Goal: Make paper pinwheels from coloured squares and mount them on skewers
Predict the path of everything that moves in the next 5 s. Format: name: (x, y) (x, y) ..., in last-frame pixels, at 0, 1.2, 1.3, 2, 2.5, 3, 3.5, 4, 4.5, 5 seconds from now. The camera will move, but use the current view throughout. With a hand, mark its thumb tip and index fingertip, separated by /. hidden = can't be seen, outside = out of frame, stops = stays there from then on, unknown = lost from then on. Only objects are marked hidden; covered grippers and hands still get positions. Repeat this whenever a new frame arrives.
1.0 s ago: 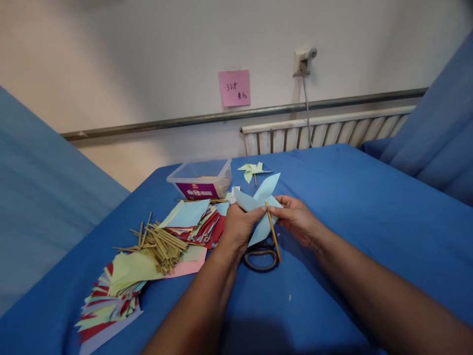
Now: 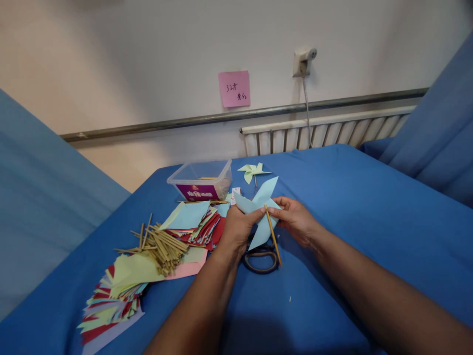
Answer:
light blue paper pinwheel on a skewer: (264, 206) (264, 207) (263, 208) (263, 206) (263, 207) (249, 201) (247, 199) (249, 194) (267, 184) (257, 194)
left hand: (271, 210)/(263, 206) (275, 213)/(267, 206) (274, 213)/(267, 206) (269, 209)/(264, 205) (268, 208)/(263, 203) (255, 200)/(249, 195) (250, 198)/(243, 197) (252, 196)/(248, 196) (237, 191)/(235, 191) (250, 194)/(242, 190)
right hand: (267, 208)/(269, 205) (266, 206)/(269, 204) (266, 206)/(269, 204) (268, 208)/(270, 203) (269, 210)/(270, 203) (272, 200)/(278, 197) (261, 220)/(264, 219) (263, 216)/(265, 219) (268, 204)/(270, 207) (258, 214)/(264, 217)

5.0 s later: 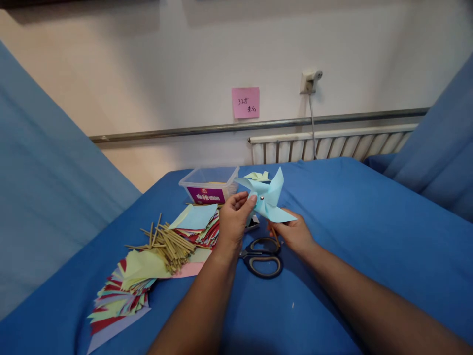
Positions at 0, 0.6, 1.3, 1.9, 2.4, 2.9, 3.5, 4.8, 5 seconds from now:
light blue paper pinwheel on a skewer: (264, 198) (261, 203) (276, 211) (279, 208) (278, 208) (278, 208) (278, 208) (255, 203) (255, 203)
left hand: (258, 198)/(250, 194) (260, 203)/(252, 201) (275, 215)/(269, 208) (273, 211)/(266, 204) (272, 211)/(269, 205) (273, 210)/(270, 205) (271, 205)/(268, 209) (254, 202)/(250, 200) (254, 201)/(250, 199)
right hand: (265, 218)/(270, 221) (263, 226)/(265, 226) (273, 212)/(270, 207) (275, 208)/(274, 205) (273, 209)/(272, 206) (273, 210)/(272, 205) (275, 208)/(274, 204) (274, 210)/(264, 217) (266, 220)/(262, 223)

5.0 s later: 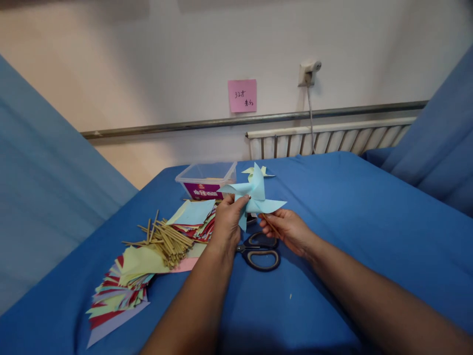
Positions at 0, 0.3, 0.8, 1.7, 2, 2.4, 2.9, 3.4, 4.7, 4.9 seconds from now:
light blue paper pinwheel on a skewer: (253, 197) (256, 198) (257, 199) (242, 193) (261, 179) (281, 171) (274, 171) stops
left hand: (252, 196)/(247, 193) (257, 198)/(252, 198) (257, 199)/(252, 198) (244, 193)/(237, 191) (243, 189)/(243, 191) (251, 197)/(248, 197) (258, 203)/(255, 202) (262, 207)/(260, 205) (269, 217)/(270, 214) (246, 213)/(245, 207)
right hand: (264, 214)/(259, 217) (259, 221)/(256, 222) (255, 223)/(253, 226) (254, 228)/(256, 232) (268, 207)/(269, 213) (286, 189)/(285, 193) (281, 184)/(282, 188) (279, 182)/(281, 186) (269, 213)/(267, 211) (269, 211)/(267, 210)

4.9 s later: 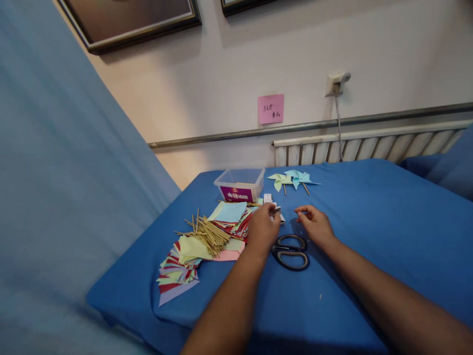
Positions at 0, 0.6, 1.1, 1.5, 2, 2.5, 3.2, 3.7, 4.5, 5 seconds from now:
light blue paper square with diagonal cuts: (231, 212) (233, 209) (228, 208) (265, 189) (294, 206) (295, 206) (283, 202) (278, 208) (283, 201) (286, 205)
left hand: (276, 212)/(274, 206) (243, 217)/(234, 218) (227, 214)/(229, 219) (263, 196)/(263, 194) (279, 208)/(282, 202) (290, 207)/(287, 207) (284, 203)/(280, 199) (281, 208)/(278, 206) (284, 205)/(283, 200) (288, 207)/(286, 206)
right hand: (297, 212)/(294, 211) (283, 222)/(280, 223) (282, 222)/(279, 224) (294, 203)/(284, 212) (298, 202)/(294, 201) (299, 204)/(297, 202) (291, 210)/(294, 211) (298, 214)/(292, 198) (295, 210)/(292, 207) (294, 211)/(294, 214)

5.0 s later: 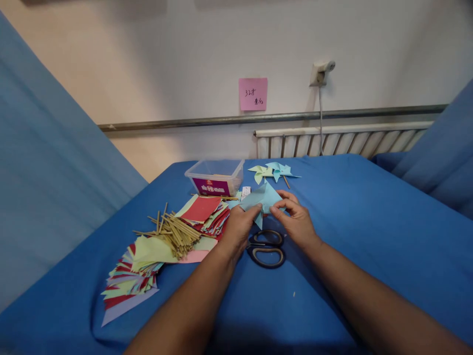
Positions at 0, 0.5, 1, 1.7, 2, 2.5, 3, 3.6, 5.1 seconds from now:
light blue paper square with diagonal cuts: (262, 202) (264, 202) (265, 202) (265, 202) (265, 202) (264, 203) (271, 218) (274, 206) (264, 206)
left hand: (264, 205)/(264, 204) (267, 206)/(265, 205) (270, 210)/(267, 206) (271, 211)/(268, 207) (271, 210)/(267, 208) (269, 211)/(266, 207) (270, 223)/(269, 220) (273, 211)/(270, 205) (268, 209)/(264, 205)
right hand: (271, 209)/(272, 211) (273, 209)/(273, 215) (273, 209)/(275, 216) (272, 209)/(272, 216) (271, 210)/(273, 216) (270, 210)/(274, 212) (269, 217)/(272, 207) (277, 203)/(280, 198) (272, 211)/(276, 214)

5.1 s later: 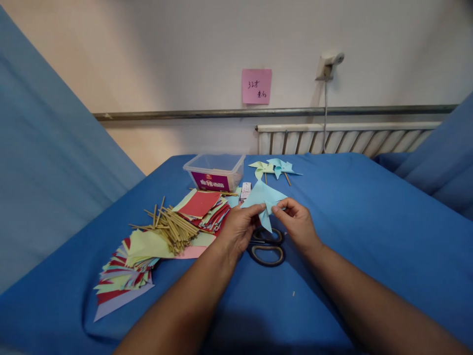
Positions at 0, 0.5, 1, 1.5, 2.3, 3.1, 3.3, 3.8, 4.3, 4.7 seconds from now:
light blue paper square with diagonal cuts: (265, 202) (265, 203) (265, 203) (265, 203) (275, 207) (266, 201) (260, 196) (267, 202) stops
left hand: (268, 206)/(265, 201) (270, 206)/(267, 203) (270, 208)/(267, 204) (269, 208)/(267, 206) (273, 211)/(265, 202) (265, 201)/(262, 196) (257, 197)/(255, 193) (267, 204)/(264, 201) (271, 206)/(267, 202) (272, 206)/(268, 202)
right hand: (273, 208)/(277, 211) (275, 210)/(278, 213) (274, 211)/(278, 214) (276, 205)/(280, 191) (274, 205)/(276, 197) (281, 200)/(283, 191) (275, 207)/(277, 189) (270, 208)/(272, 211) (272, 204)/(277, 211) (271, 206)/(276, 212)

